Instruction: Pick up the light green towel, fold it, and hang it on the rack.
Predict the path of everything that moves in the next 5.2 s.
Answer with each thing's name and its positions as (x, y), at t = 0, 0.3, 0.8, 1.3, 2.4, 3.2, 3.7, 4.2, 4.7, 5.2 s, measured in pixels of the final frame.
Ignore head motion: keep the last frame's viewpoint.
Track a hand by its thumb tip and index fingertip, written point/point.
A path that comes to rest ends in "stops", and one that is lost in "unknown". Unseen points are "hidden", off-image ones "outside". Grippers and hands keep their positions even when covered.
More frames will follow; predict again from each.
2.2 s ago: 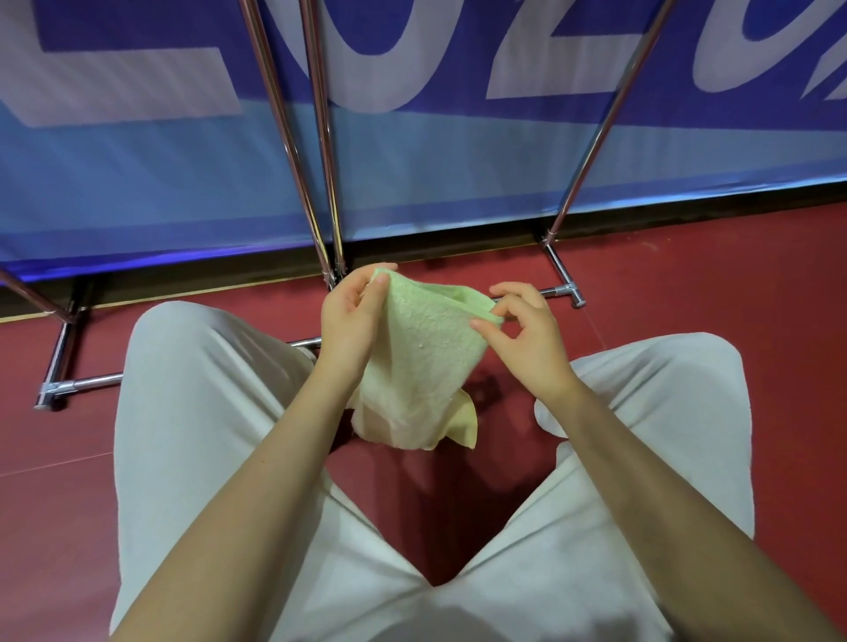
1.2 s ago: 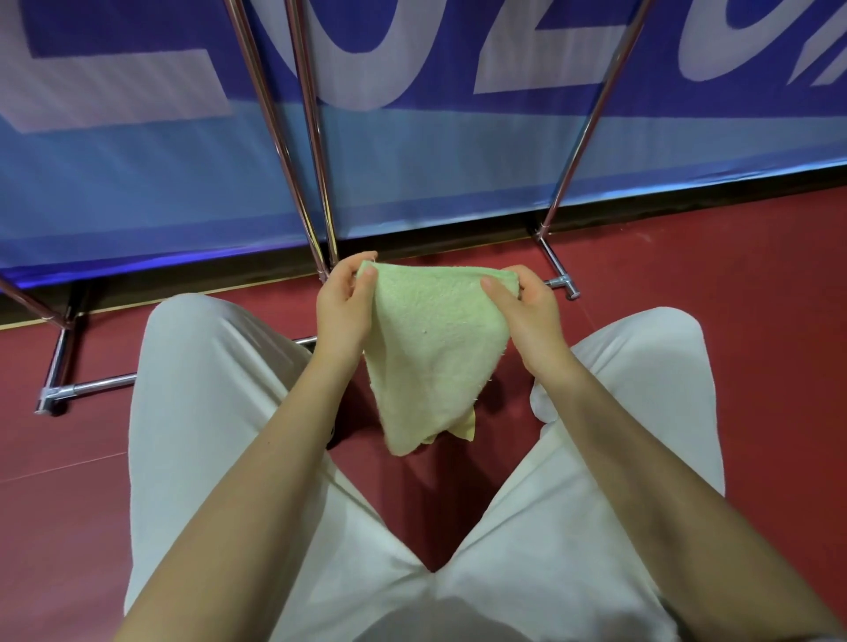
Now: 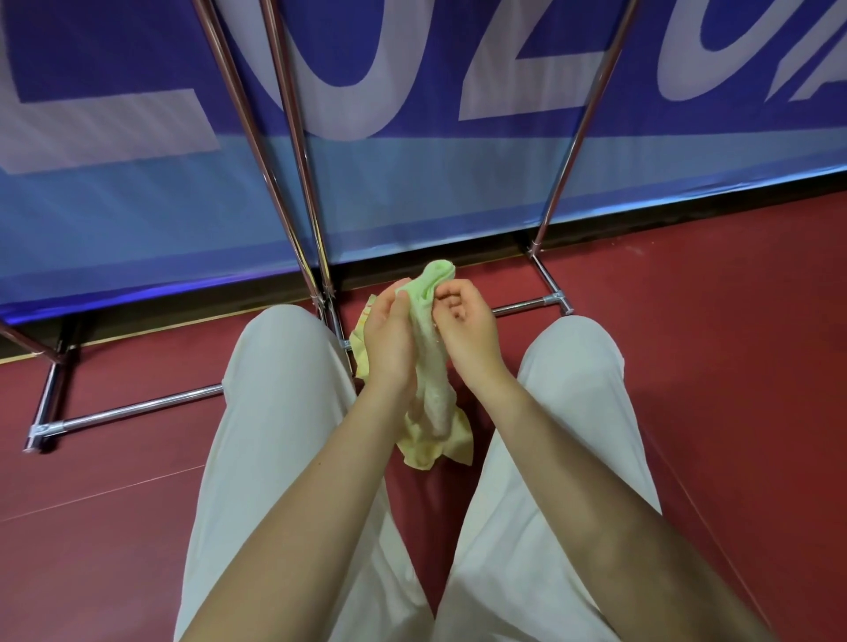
light green towel: (429, 349) (416, 340) (443, 361) (398, 348) (428, 287) outside outside outside outside outside
left hand: (404, 297)/(414, 281) (400, 280)/(409, 269) (432, 288)/(436, 267) (387, 290)/(396, 271) (307, 260)/(315, 254) outside outside outside outside outside
right hand: (434, 301)/(432, 296) (420, 300)/(431, 273) (442, 290)/(443, 283) (405, 350)/(406, 329) (465, 271)/(465, 278) outside outside outside outside outside

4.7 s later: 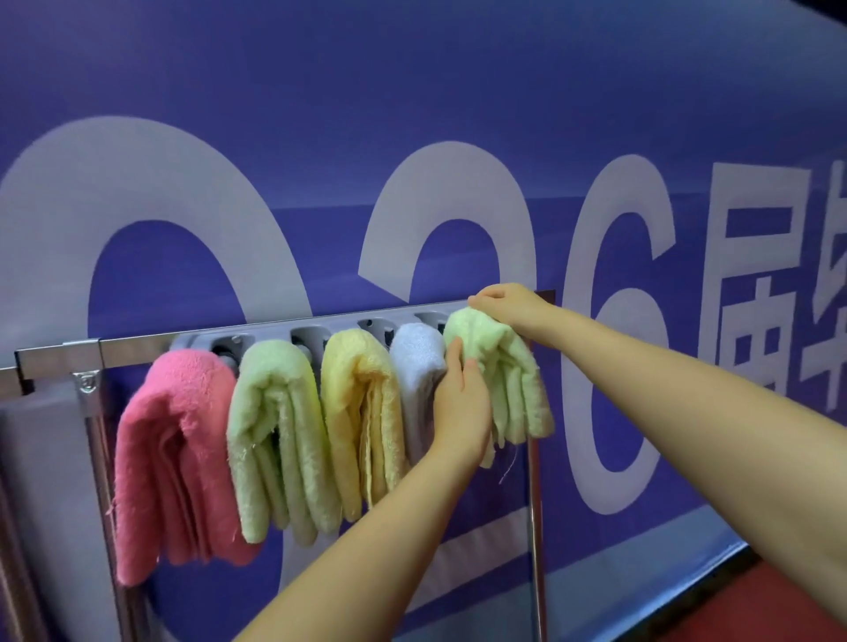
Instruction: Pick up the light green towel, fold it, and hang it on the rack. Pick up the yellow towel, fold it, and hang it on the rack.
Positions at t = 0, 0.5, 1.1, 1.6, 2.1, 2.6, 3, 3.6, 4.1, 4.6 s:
light green towel: (500, 364) (505, 368) (504, 375) (524, 459) hidden hidden hidden hidden hidden hidden
left hand: (465, 357)/(454, 332) (469, 339)/(451, 316) (458, 351)/(465, 339) outside outside outside outside outside outside outside
right hand: (468, 300)/(479, 323) (491, 301)/(477, 310) (530, 343)/(507, 334) outside outside outside outside outside outside outside

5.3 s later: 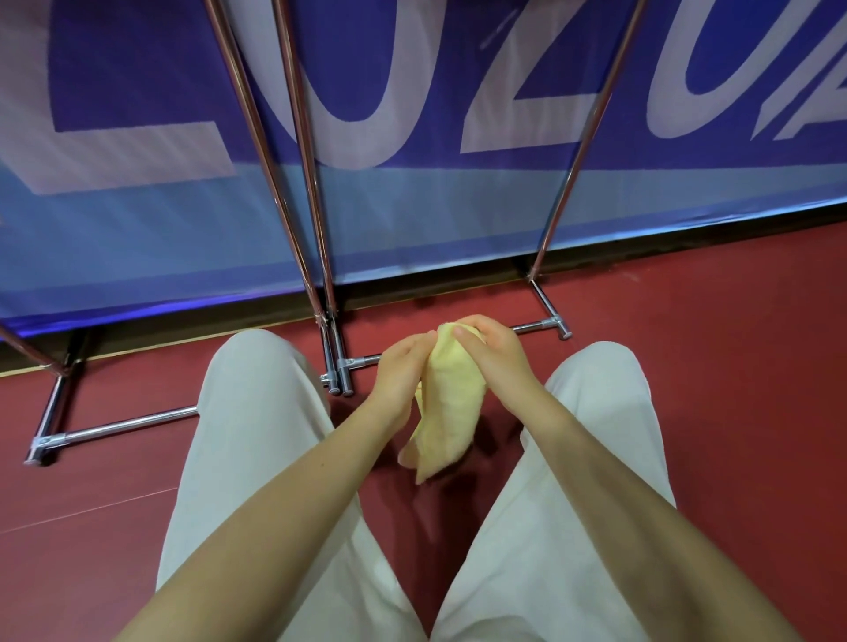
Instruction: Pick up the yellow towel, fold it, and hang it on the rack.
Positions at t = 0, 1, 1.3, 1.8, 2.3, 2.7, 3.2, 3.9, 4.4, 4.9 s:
yellow towel with red and orange stripes: (447, 397) (423, 385) (389, 389) (396, 408) (453, 429) (454, 419) (406, 405) (394, 390) (405, 420) (397, 405)
left hand: (436, 333)/(451, 343) (388, 301)/(401, 306) (305, 288)/(320, 289) (244, 317)/(263, 313) (423, 355)/(431, 367) (450, 361)/(439, 375) (370, 328)/(375, 335) (296, 329)/(314, 331) (335, 334)/(347, 341) (385, 327)/(404, 335)
right hand: (456, 330)/(447, 330) (432, 343)/(437, 356) (440, 394)/(456, 408) (476, 404)/(492, 413) (459, 358)/(449, 363) (464, 350)/(459, 356) (432, 391)/(455, 413) (478, 346)/(466, 335) (460, 351)/(458, 350) (431, 345)/(429, 351)

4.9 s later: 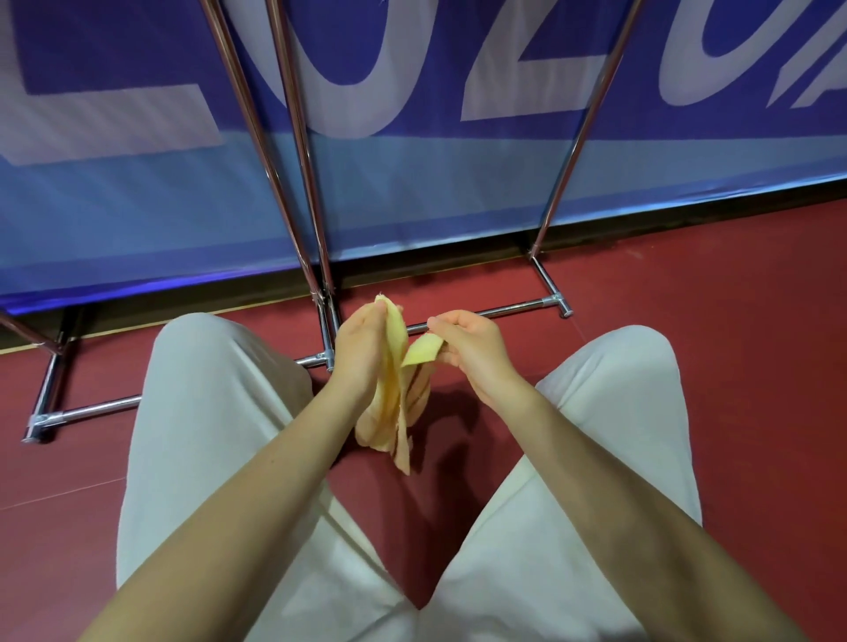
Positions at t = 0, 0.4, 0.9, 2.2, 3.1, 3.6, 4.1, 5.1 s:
yellow towel with red and orange stripes: (394, 384) (410, 376) (408, 354) (427, 384) (370, 359) (362, 353) (381, 349) (415, 344)
left hand: (381, 305)/(401, 313) (380, 303)/(404, 306) (386, 292)/(405, 285) (416, 317)/(437, 326) (294, 251)/(316, 246) (285, 255)/(314, 255) (315, 263)/(337, 268) (299, 278)/(318, 284)
right hand: (429, 323)/(427, 329) (418, 324)/(410, 316) (422, 307)/(419, 314) (432, 322)/(433, 332) (429, 397)/(452, 406) (450, 370)/(455, 353) (475, 368)/(482, 374) (513, 304)/(513, 307)

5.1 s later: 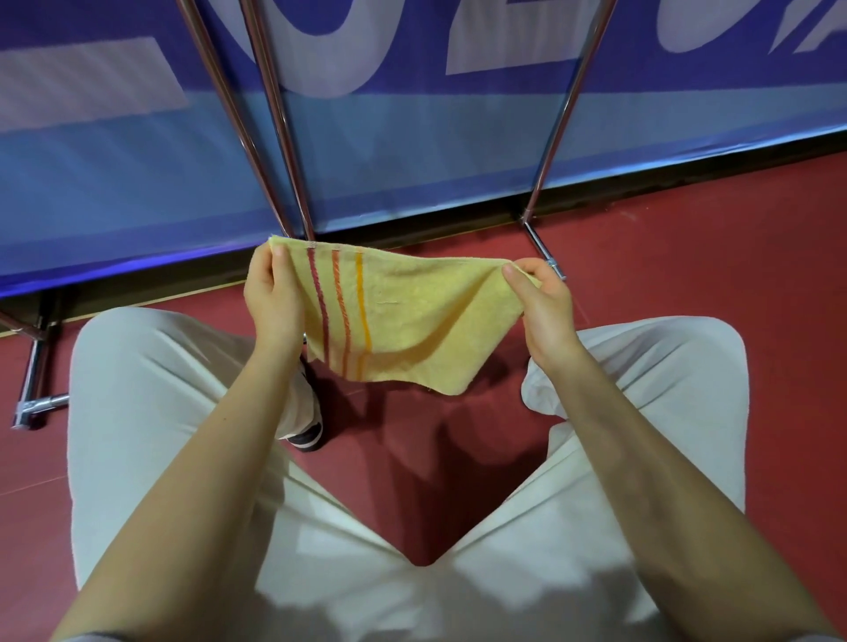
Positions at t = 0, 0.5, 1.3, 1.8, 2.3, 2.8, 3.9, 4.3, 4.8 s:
yellow towel with red and orange stripes: (404, 314) (425, 335) (401, 327) (420, 334) (419, 359) (433, 346) (418, 358) (393, 327) (407, 344)
left hand: (278, 249)/(299, 254) (304, 265)/(311, 277) (261, 253)/(286, 260) (321, 276)/(332, 274) (401, 283)/(426, 279) (416, 280)/(443, 277) (410, 277)/(429, 281) (371, 256)/(387, 270) (406, 275)/(415, 282)
right hand: (504, 269)/(504, 272) (534, 258)/(536, 265) (509, 282)/(501, 282) (509, 291)/(503, 284) (453, 287)/(441, 282) (449, 283)/(441, 278) (434, 282)/(430, 283) (421, 307)/(434, 313) (444, 310)/(447, 311)

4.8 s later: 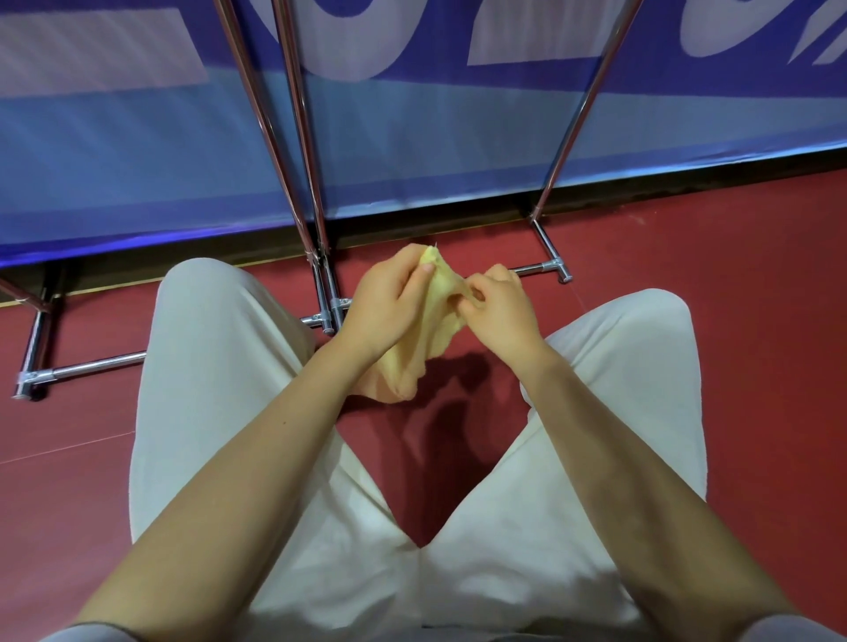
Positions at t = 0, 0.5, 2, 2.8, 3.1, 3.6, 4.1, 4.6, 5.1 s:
yellow towel with red and orange stripes: (421, 331) (434, 297) (430, 315) (447, 327) (448, 331) (450, 317) (465, 338) (423, 290) (393, 302)
left hand: (426, 261)/(434, 269) (380, 234)/(397, 251) (387, 246)/(399, 255) (409, 261)/(432, 262) (430, 258)/(452, 252) (428, 252)/(453, 257) (456, 253)/(469, 254) (409, 233)/(425, 238) (359, 210)/(371, 230)
right hand: (458, 300)/(461, 301) (491, 252)/(489, 260) (449, 262)/(464, 258) (469, 272)/(482, 269) (467, 263)/(473, 238) (450, 259)/(456, 253) (471, 252)/(476, 248) (417, 285)/(421, 268) (397, 344)/(394, 338)

